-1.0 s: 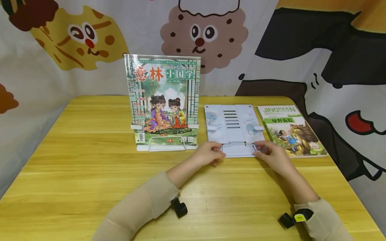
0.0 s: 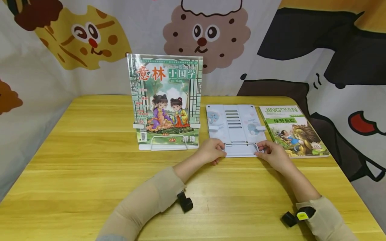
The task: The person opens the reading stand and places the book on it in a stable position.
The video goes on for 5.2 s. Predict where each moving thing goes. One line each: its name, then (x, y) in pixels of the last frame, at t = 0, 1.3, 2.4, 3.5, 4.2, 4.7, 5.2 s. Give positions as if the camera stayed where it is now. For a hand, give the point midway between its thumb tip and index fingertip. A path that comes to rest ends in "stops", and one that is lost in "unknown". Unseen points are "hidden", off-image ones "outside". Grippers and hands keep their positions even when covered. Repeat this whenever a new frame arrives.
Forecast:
pale blue folding reading stand: (235, 129) (234, 130) (235, 131) (235, 131) (236, 131) (239, 130) (244, 128)
left hand: (227, 153) (228, 157) (229, 143) (221, 122) (216, 124) (217, 124) (220, 121)
right hand: (258, 150) (259, 153) (263, 137) (258, 120) (261, 121) (264, 121) (270, 117)

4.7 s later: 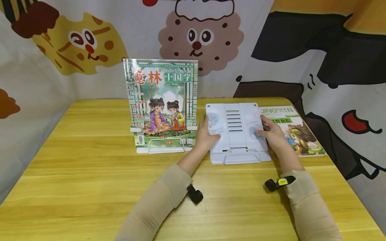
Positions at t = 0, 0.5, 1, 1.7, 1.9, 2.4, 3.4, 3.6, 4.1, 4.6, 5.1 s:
pale blue folding reading stand: (236, 131) (240, 129) (240, 129) (242, 132) (243, 132) (245, 135) (247, 136) (247, 135) (250, 136) stops
left hand: (214, 125) (216, 123) (215, 120) (220, 124) (223, 125) (230, 131) (233, 139) (226, 141) (223, 147) stops
right hand: (260, 121) (265, 118) (264, 117) (265, 107) (264, 103) (257, 100) (263, 101) (265, 101) (265, 102) (264, 103) (262, 103)

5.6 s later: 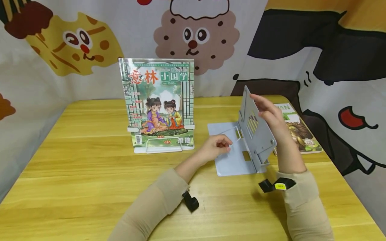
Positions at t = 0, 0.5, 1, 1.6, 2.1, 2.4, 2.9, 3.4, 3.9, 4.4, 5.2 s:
pale blue folding reading stand: (252, 135) (249, 137) (246, 139) (243, 141) (243, 141) (243, 141) (243, 140) (243, 140) (243, 140) (245, 137) (240, 130)
left hand: (233, 148) (232, 148) (230, 150) (229, 152) (229, 152) (229, 152) (231, 142) (246, 149) (247, 144) (239, 135) (215, 111)
right hand: (257, 104) (246, 107) (238, 110) (232, 113) (230, 113) (229, 114) (235, 98) (224, 99) (224, 99) (238, 95) (258, 102)

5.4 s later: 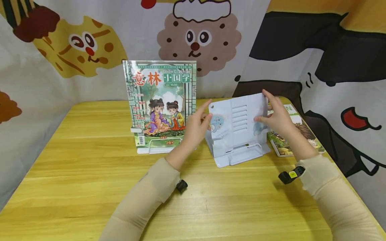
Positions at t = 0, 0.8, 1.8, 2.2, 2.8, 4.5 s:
green and white JINGDIAN book with lion cover: (293, 126) (293, 126) (293, 126) (293, 126) (286, 128) (293, 135)
left hand: (214, 107) (213, 103) (229, 117) (260, 134) (279, 146) (281, 148)
right hand: (261, 104) (261, 102) (289, 111) (312, 125) (315, 135) unknown

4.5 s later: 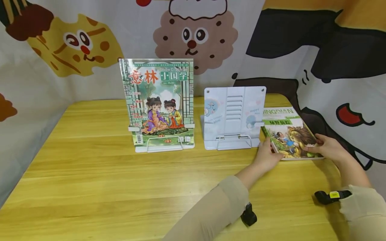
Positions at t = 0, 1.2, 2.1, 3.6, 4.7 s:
green and white JINGDIAN book with lion cover: (289, 132) (300, 141) (316, 126) (253, 85) (245, 92)
left hand: (278, 144) (282, 149) (283, 140) (222, 88) (218, 93)

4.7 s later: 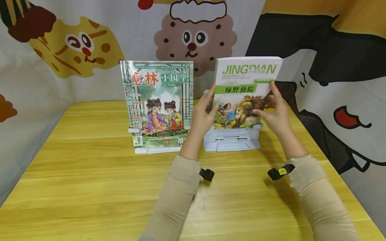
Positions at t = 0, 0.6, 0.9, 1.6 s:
green and white JINGDIAN book with lion cover: (244, 94) (239, 101) (238, 104) (236, 111)
left hand: (218, 95) (217, 98) (217, 101) (216, 106)
right hand: (265, 97) (260, 102) (258, 106) (257, 111)

